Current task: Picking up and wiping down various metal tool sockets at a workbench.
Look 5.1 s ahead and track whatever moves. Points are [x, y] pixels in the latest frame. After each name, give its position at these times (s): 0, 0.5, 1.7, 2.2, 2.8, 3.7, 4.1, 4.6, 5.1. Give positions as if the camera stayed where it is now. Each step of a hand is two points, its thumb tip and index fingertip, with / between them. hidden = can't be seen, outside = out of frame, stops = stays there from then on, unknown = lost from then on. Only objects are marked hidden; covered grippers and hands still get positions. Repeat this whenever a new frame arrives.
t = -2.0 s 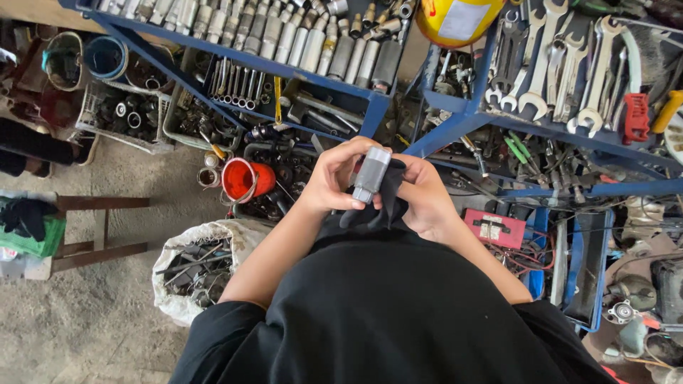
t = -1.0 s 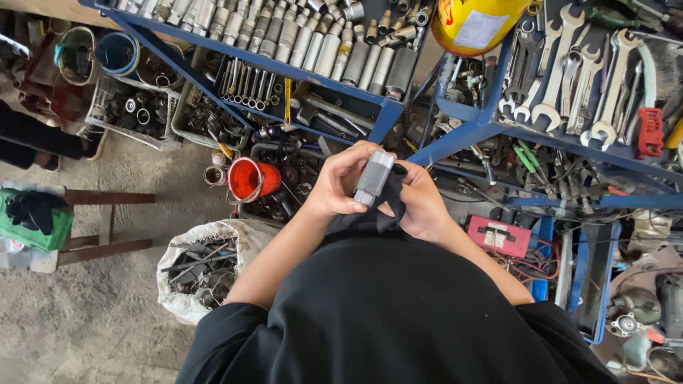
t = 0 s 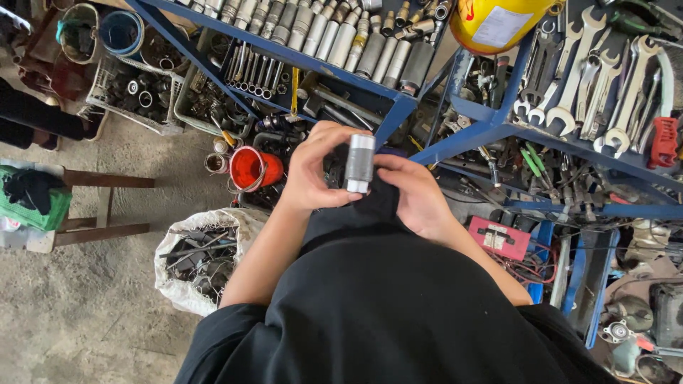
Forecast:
steel socket with grey band: [360, 163] [381, 167] [450, 142] [473, 135] [464, 143] [451, 137] [450, 149] [449, 163] [451, 148]
black wiping cloth: [374, 198] [389, 202] [453, 166] [477, 154] [471, 158] [450, 159] [452, 160] [451, 173] [455, 158]
left hand: [361, 196]/[360, 137] [375, 196]/[382, 142] [439, 167]/[461, 116] [464, 158]/[495, 108] [452, 163]/[489, 116] [448, 145]/[480, 109] [450, 152]/[485, 114] [444, 183]/[475, 139] [450, 176]/[476, 115]
right hand: [383, 172]/[369, 162] [394, 180]/[371, 170] [459, 144]/[438, 141] [499, 130]/[463, 124] [475, 139]/[451, 127] [459, 140]/[447, 135] [460, 142]/[446, 132] [454, 157]/[434, 143] [464, 137]/[445, 135]

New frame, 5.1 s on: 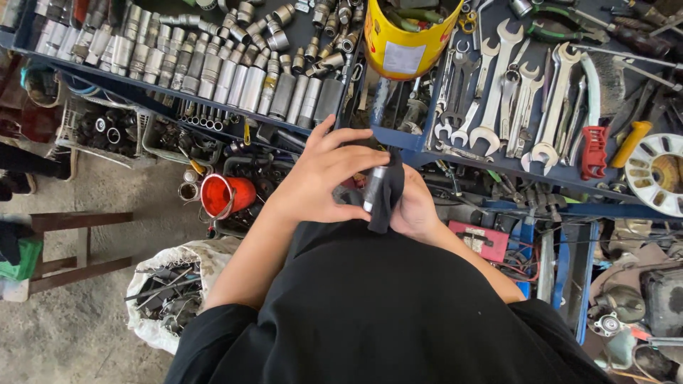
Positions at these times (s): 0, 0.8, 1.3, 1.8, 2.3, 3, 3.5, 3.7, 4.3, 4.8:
steel socket with grey band: [375, 188] [349, 181] [349, 183] [360, 168] [409, 122] [436, 102] [367, 124] [334, 186] [378, 113] [318, 188]
black wiping cloth: [387, 192] [346, 214] [338, 214] [329, 192] [354, 164] [340, 158] [325, 162] [307, 153] [352, 160] [318, 171]
left hand: [369, 220]/[382, 160] [341, 201]/[344, 165] [316, 230]/[322, 156] [228, 209]/[279, 145] [315, 184]/[319, 178] [273, 209]/[294, 161] [277, 170]/[281, 152] [301, 120]/[294, 108] [311, 191]/[310, 178] [319, 142]/[320, 137]
right hand: [393, 171]/[376, 169] [351, 205]/[340, 198] [341, 213]/[333, 196] [342, 199]/[339, 183] [385, 148]/[383, 132] [418, 122]/[414, 118] [369, 154]/[352, 143] [348, 209]/[325, 184] [382, 145]/[368, 134] [346, 197]/[350, 182]

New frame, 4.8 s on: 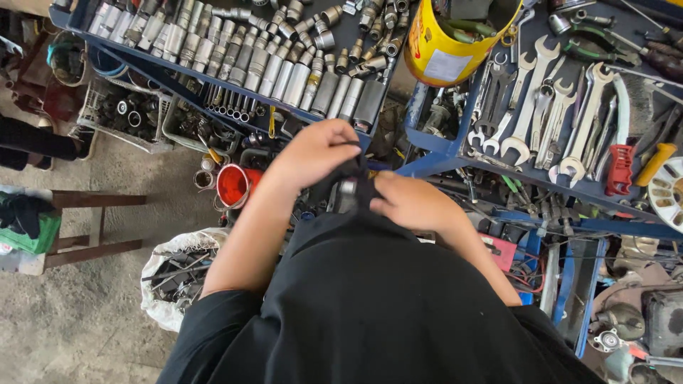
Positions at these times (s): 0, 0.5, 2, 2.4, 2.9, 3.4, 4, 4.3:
steel socket with grey band: [347, 195] [399, 149] hidden hidden hidden hidden hidden hidden
black wiping cloth: [350, 179] [383, 174] [386, 164] [380, 158] [384, 170] [378, 170] [374, 155] [376, 161]
left hand: [356, 151]/[356, 146] [360, 173]/[359, 172] [372, 173]/[370, 153] [369, 166]/[370, 167] [370, 177]/[366, 173] [371, 171]/[372, 173] [362, 162]/[364, 167] [371, 160]/[375, 166]
right hand: [374, 206]/[379, 192] [391, 178]/[382, 161] [384, 178]/[388, 155] [386, 185]/[395, 166] [382, 194]/[379, 170] [378, 192]/[376, 172] [381, 185]/[393, 170] [377, 188]/[370, 178]

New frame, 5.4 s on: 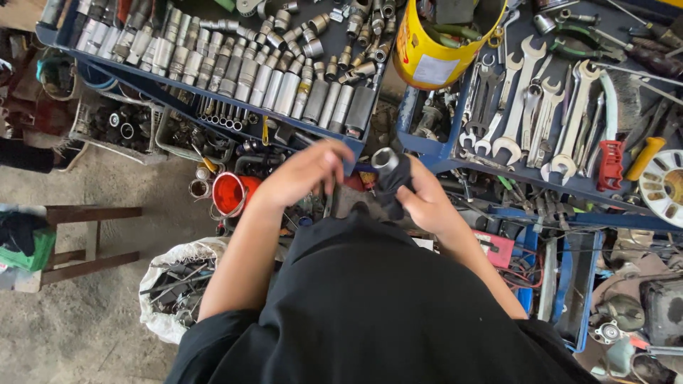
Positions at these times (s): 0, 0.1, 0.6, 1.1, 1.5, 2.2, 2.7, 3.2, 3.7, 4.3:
steel socket with grey band: [385, 162] [373, 169] [374, 170] [375, 172] [376, 173] [380, 186] [369, 185] [368, 198] [364, 207] [357, 223]
black wiping cloth: [393, 186] [384, 192] [383, 169] [390, 174] [385, 203] [388, 209] [379, 214] [379, 211] [364, 245] [360, 244]
left hand: [332, 153]/[349, 161] [335, 151]/[355, 139] [365, 160]/[361, 148] [374, 184]/[375, 160] [372, 186]/[376, 160] [373, 192]/[376, 171] [356, 189]/[361, 172] [353, 208]/[355, 185] [348, 216]/[351, 197] [342, 223]/[350, 206]
right hand: [394, 186]/[388, 174] [385, 192]/[377, 171] [383, 187]/[389, 147] [380, 187]/[389, 158] [395, 163]/[377, 165] [408, 191]/[393, 173] [398, 191]/[390, 177] [389, 207]/[394, 187] [392, 210]/[378, 198] [380, 219]/[366, 207]

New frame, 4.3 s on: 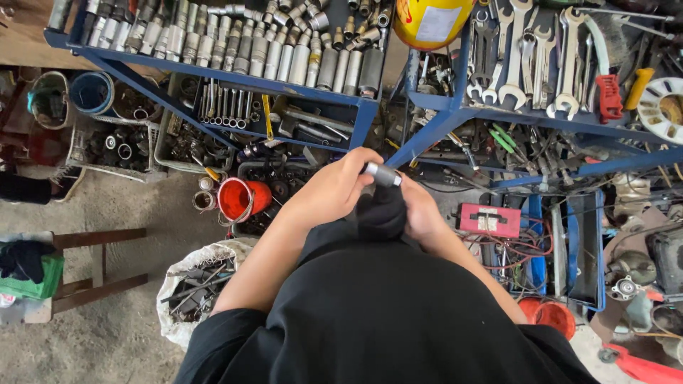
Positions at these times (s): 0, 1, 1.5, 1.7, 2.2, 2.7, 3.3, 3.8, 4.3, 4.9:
steel socket with grey band: [383, 175] [382, 47] outside outside outside outside outside hidden hidden hidden
black wiping cloth: [381, 211] [404, 133] [407, 109] [404, 111] [400, 108] [403, 102] [401, 113] stops
left hand: [368, 178]/[374, 159] [368, 59]/[370, 45] [337, 2]/outside [339, 13]/[331, 5] [341, 26]/[332, 24] [343, 42]/[347, 30] [353, 50]/[346, 34] [361, 23]/[342, 17] [361, 22]/[343, 22] [359, 9]/[342, 19]
right hand: [397, 183]/[382, 174] [414, 104]/[397, 111] [411, 88]/[398, 99] [406, 92]/[393, 103] [401, 91]/[391, 104] [404, 84]/[394, 98] [404, 92]/[392, 103] stops

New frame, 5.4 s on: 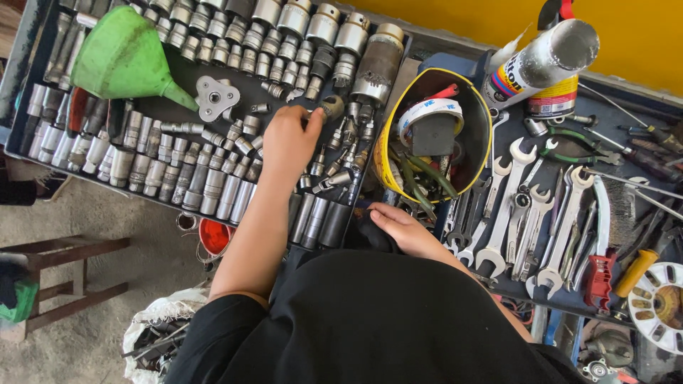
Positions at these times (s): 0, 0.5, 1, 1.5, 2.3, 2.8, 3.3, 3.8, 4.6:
black wiping cloth: [370, 233] [374, 237] [402, 236] [399, 244] [421, 249] [415, 247] [394, 258] [389, 266] [401, 256]
steel square-drive adapter with cross hole: [330, 109] [326, 135] [356, 237] [386, 247] [392, 247] [388, 250] [370, 262] [365, 273] [366, 281]
left hand: [319, 111]/[307, 122] [302, 132]/[307, 149] [329, 224]/[336, 227] [366, 250]/[367, 244] [359, 239]/[361, 242] [358, 247]/[362, 245] [346, 251]/[348, 250] [340, 260]/[344, 258] [333, 267]/[341, 264]
right hand: [373, 213]/[362, 213] [380, 218]/[367, 215] [404, 253]/[406, 211] [415, 237]/[417, 220] [458, 232]/[438, 215] [429, 239]/[436, 206] [401, 256]/[408, 232] [404, 257]/[406, 245] [435, 238]/[413, 226]

